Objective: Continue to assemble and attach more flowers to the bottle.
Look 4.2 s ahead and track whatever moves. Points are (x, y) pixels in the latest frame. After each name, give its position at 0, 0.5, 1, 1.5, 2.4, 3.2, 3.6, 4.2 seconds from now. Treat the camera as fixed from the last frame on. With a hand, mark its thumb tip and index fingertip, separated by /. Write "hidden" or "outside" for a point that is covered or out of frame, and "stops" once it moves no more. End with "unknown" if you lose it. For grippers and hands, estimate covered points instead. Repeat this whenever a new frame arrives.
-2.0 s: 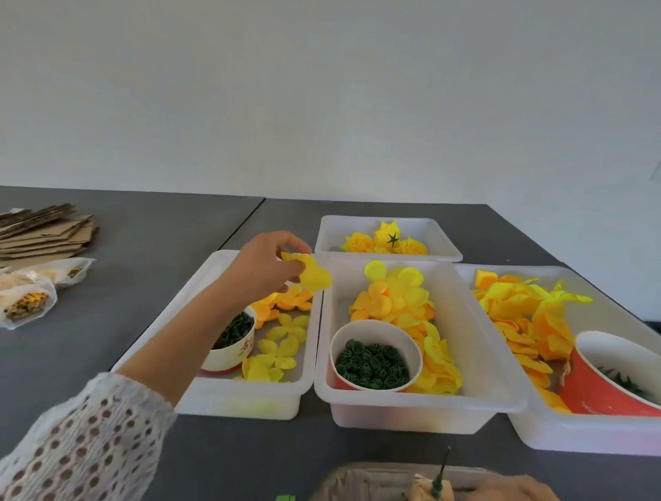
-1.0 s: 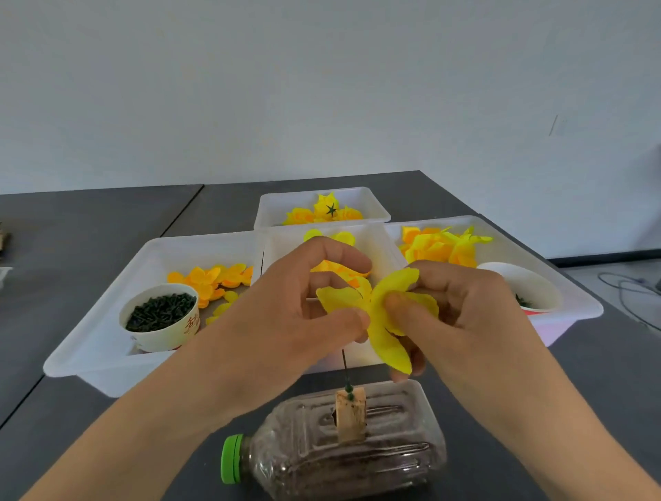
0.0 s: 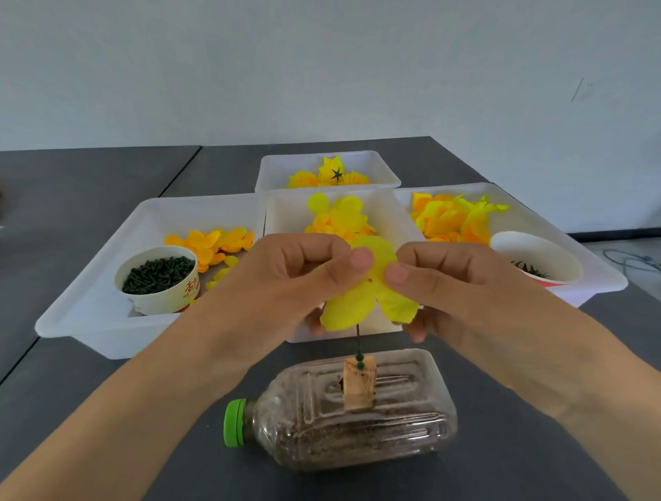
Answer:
small yellow four-petal piece: (372, 286) (351, 323) (351, 325) (348, 353) (361, 361) (343, 364) (349, 361) (353, 366)
green plastic ring spacer: hidden hidden hidden hidden hidden hidden (360, 256) (342, 308)
left hand: (384, 263)/(362, 305) (365, 312)/(357, 338) (354, 320)/(347, 341) (361, 347)/(344, 373) (408, 349)/(412, 352) (400, 355)/(388, 359) (401, 366)/(386, 361) (407, 371)/(393, 362)
right hand: (382, 275)/(401, 313) (359, 309)/(386, 341) (357, 321)/(379, 347) (351, 346)/(382, 375) (308, 273)/(315, 274) (314, 285)/(319, 285) (364, 256)/(388, 263) (355, 284)/(347, 315)

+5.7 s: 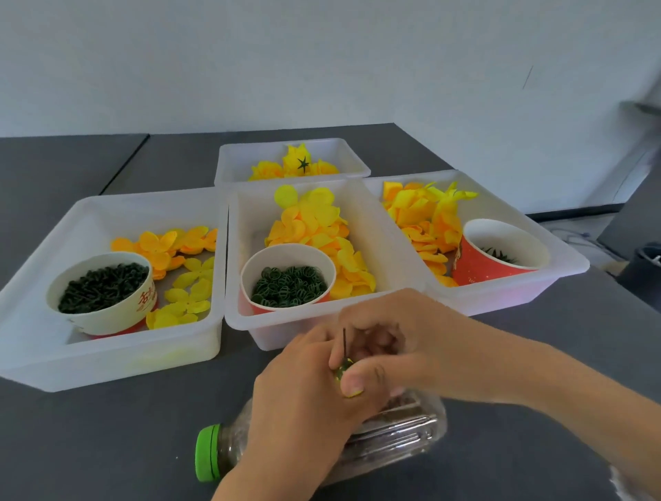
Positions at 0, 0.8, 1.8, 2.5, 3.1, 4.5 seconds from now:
small yellow four-petal piece: (349, 384) (344, 398) (344, 398) hidden hidden hidden
yellow rounded four-petal piece: hidden (365, 235) (347, 358) (362, 383) stops
yellow rounded four-petal piece: hidden hidden hidden (347, 271) (353, 242) (353, 335)
left hand: (396, 396)/(370, 337) (201, 309)/(287, 297) (334, 337)/(329, 386) (268, 326)/(287, 337) (252, 317)/(274, 336) (348, 415)/(375, 443)
right hand: (329, 370)/(331, 366) (382, 233)/(359, 246) (371, 319)/(362, 350) (360, 254)/(354, 253) (361, 235)/(374, 241) (334, 276)/(321, 300)

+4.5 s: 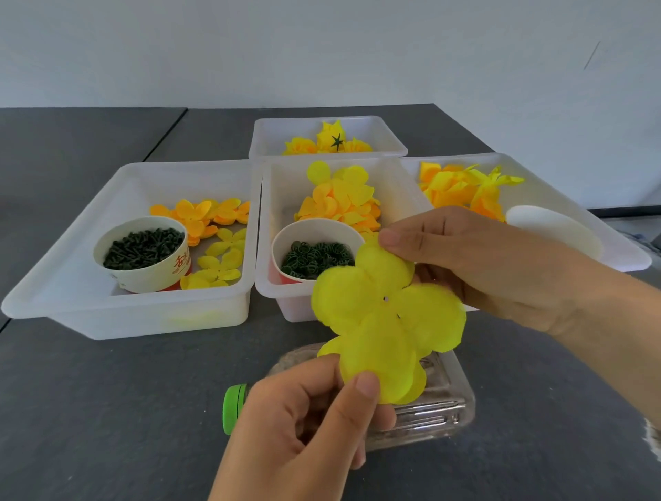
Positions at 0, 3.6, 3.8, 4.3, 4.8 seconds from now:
yellow rounded four-petal piece: (386, 310) (374, 353) stops
yellow pointed four-petal piece: hidden hidden (412, 183) (385, 233) (372, 240)
yellow pointed four-petal piece: hidden hidden (463, 190) (476, 258) (479, 231)

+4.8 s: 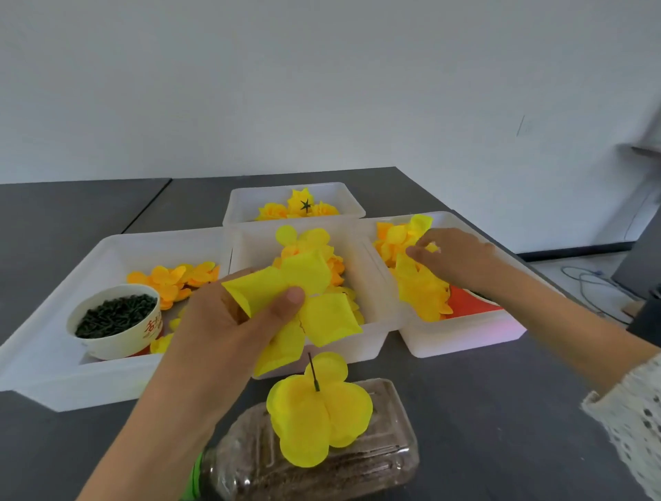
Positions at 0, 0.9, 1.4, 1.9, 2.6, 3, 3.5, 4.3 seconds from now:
yellow rounded four-petal piece: (318, 403) (318, 403) (318, 403) (318, 403) (318, 403) (318, 403) (314, 399) (308, 449)
yellow pointed four-petal piece: (293, 306) (316, 349) (318, 343) (300, 334) (388, 299) (469, 410) (416, 419) (413, 381)
yellow pointed four-petal piece: (421, 283) (396, 298) stops
left hand: (303, 289)/(322, 306) (285, 310)/(275, 383) (273, 314)/(255, 395) (263, 358)/(259, 427) (236, 385)/(272, 434) (271, 458)/(303, 470) (274, 409)/(299, 447) (283, 427)/(305, 465)
right hand: (409, 246)/(421, 252) (325, 362)/(363, 391) unknown

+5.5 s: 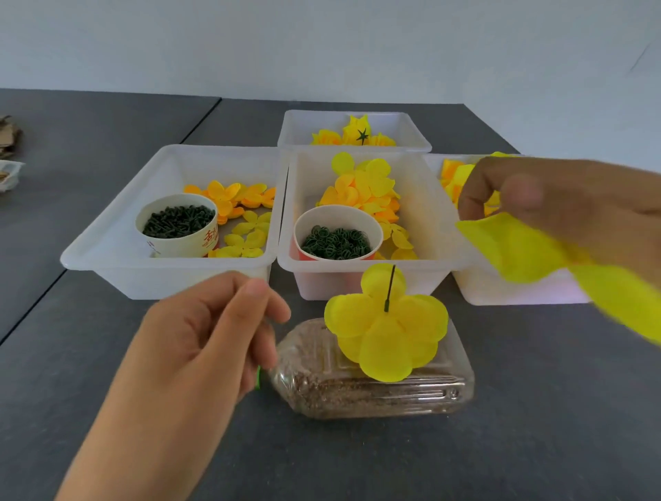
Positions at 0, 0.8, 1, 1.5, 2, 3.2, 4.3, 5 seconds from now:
yellow pointed four-petal piece: (563, 263) (426, 274) (419, 266) (413, 271) (398, 310) (394, 324) stops
yellow pointed four-petal piece: (488, 233) (488, 233) (488, 233) (488, 233) (488, 233) (503, 145) (411, 231) (395, 252)
left hand: (285, 270)/(291, 315) (373, 282)/(353, 328) (370, 263)/(344, 302) (377, 267)/(355, 323) (372, 315)/(352, 345) (278, 245)/(288, 297) (360, 217)/(319, 299) (350, 235)/(308, 310)
right hand: (457, 215)/(454, 242) (426, 198)/(450, 262) (430, 206)/(445, 269) (414, 211)/(418, 265) (403, 273)/(428, 297) (525, 152)/(527, 161) (456, 209)/(439, 246) (434, 244)/(485, 297)

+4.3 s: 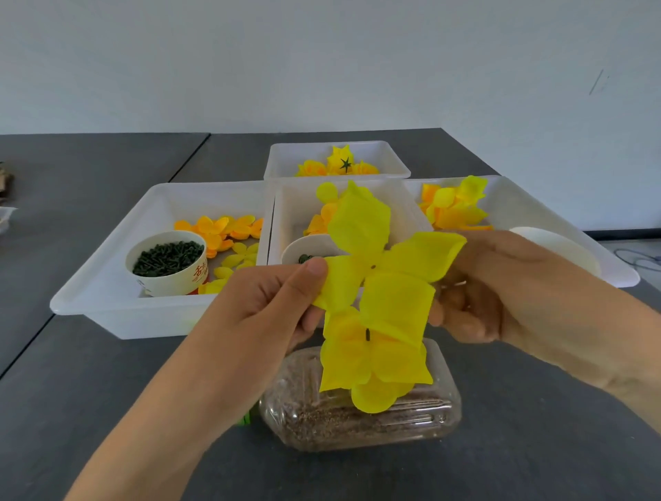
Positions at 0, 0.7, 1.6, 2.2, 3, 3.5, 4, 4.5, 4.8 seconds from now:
yellow pointed four-petal piece: (380, 265) (365, 286) (372, 304) (371, 304) (369, 342) (376, 337) (375, 347) (369, 347) (369, 347)
yellow pointed four-petal piece: hidden hidden (456, 262) (456, 262) (456, 262) (476, 267) (470, 214) (434, 222) (390, 214)
left hand: (330, 257)/(297, 335) (324, 272)/(290, 345) (336, 282)/(302, 357) (336, 292)/(307, 357) (334, 336)/(308, 384) (351, 320)/(343, 295) (393, 361)/(396, 298) (320, 271)/(351, 250) (261, 218)/(337, 278)
right hand: (419, 243)/(408, 278) (400, 277)/(451, 324) (425, 289)/(459, 340) (417, 287)/(454, 338) (412, 341)/(407, 368) (466, 259)/(468, 251) (474, 192)/(493, 208) (450, 191)/(418, 207) (424, 199)/(426, 204)

